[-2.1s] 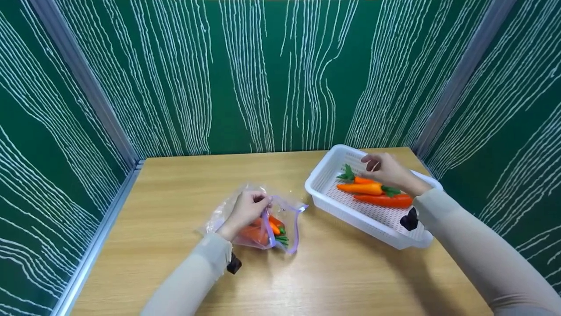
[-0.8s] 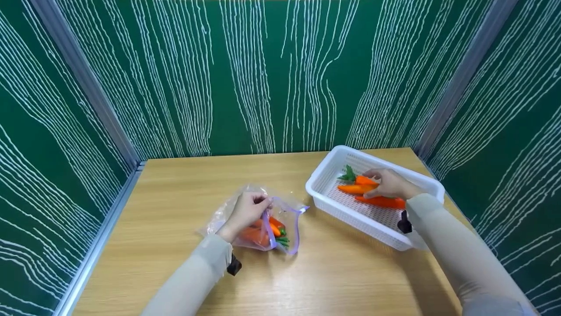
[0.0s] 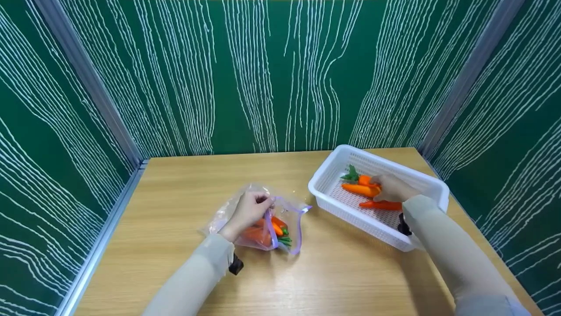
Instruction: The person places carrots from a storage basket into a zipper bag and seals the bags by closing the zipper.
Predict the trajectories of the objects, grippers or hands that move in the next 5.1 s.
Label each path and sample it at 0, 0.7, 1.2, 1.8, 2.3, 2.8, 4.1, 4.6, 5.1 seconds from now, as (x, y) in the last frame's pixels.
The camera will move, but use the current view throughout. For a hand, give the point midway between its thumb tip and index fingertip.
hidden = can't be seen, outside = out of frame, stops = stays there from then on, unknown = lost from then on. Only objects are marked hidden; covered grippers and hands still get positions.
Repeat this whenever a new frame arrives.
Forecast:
orange carrot with green leaves: (365, 190) (362, 198) (362, 189) (361, 182) (359, 179) (356, 176) (345, 183) (339, 189) (333, 196)
right hand: (379, 193) (380, 198) (379, 192) (378, 186) (376, 183) (373, 181) (361, 189) (355, 195) (349, 202)

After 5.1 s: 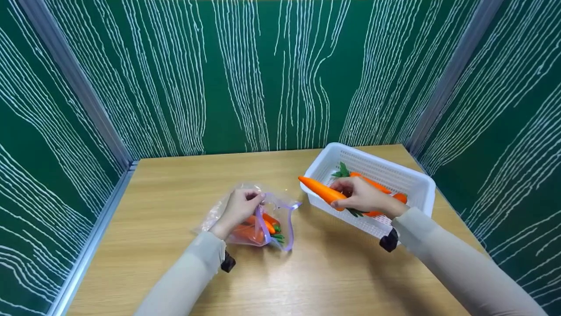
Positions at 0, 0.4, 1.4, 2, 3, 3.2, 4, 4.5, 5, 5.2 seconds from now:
orange carrot with green leaves: (324, 192) (318, 200) (303, 219) (295, 226) (287, 225) (285, 225) (281, 225) (279, 223) stops
right hand: (340, 198) (335, 205) (319, 223) (315, 230) (307, 226) (305, 226) (304, 227) (305, 227) stops

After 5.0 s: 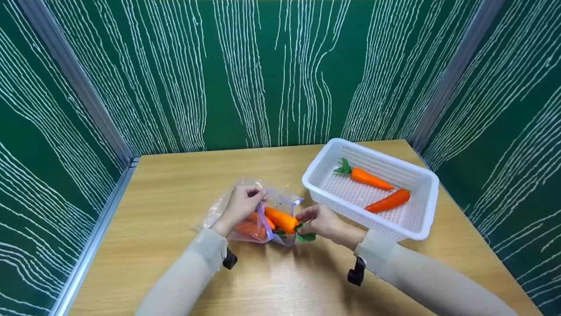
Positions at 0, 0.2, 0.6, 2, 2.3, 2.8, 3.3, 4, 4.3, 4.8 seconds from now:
orange carrot with green leaves: (279, 219) (278, 218) (276, 217) (267, 204) stops
right hand: (307, 226) (307, 228) (306, 227) (289, 216) (291, 214) (300, 205) (312, 197) (332, 187) (341, 186) (354, 186)

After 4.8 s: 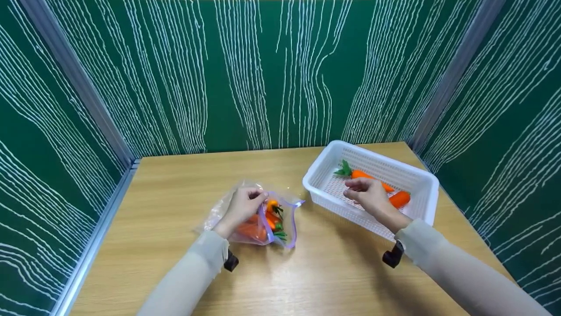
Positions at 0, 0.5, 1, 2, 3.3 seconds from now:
right hand: (355, 187) (365, 190) (371, 192) (380, 201) (388, 210)

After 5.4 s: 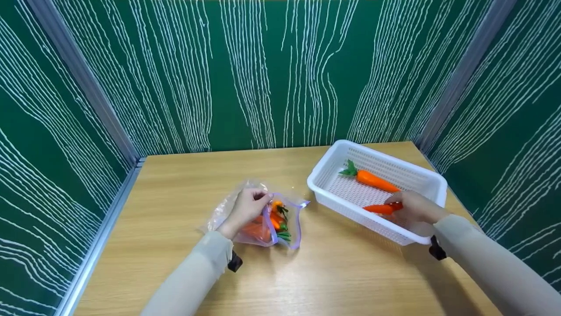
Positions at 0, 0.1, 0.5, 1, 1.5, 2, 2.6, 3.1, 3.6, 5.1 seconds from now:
red-orange carrot with short stem: hidden (387, 207) (385, 204) (384, 200) (386, 196) (384, 195) (380, 193) (372, 193) (361, 196) (333, 213)

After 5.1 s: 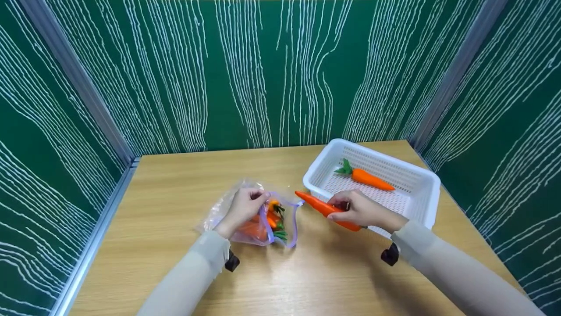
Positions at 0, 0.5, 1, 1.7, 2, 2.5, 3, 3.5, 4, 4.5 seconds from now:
red-orange carrot with short stem: (329, 211) (321, 220) (314, 226) (301, 224) (297, 223) (290, 220) (288, 220) (282, 221) (270, 220) (266, 220)
right hand: (338, 211) (331, 220) (324, 227) (312, 226) (309, 225) (311, 225) (309, 223) (304, 221) (296, 224) (289, 221)

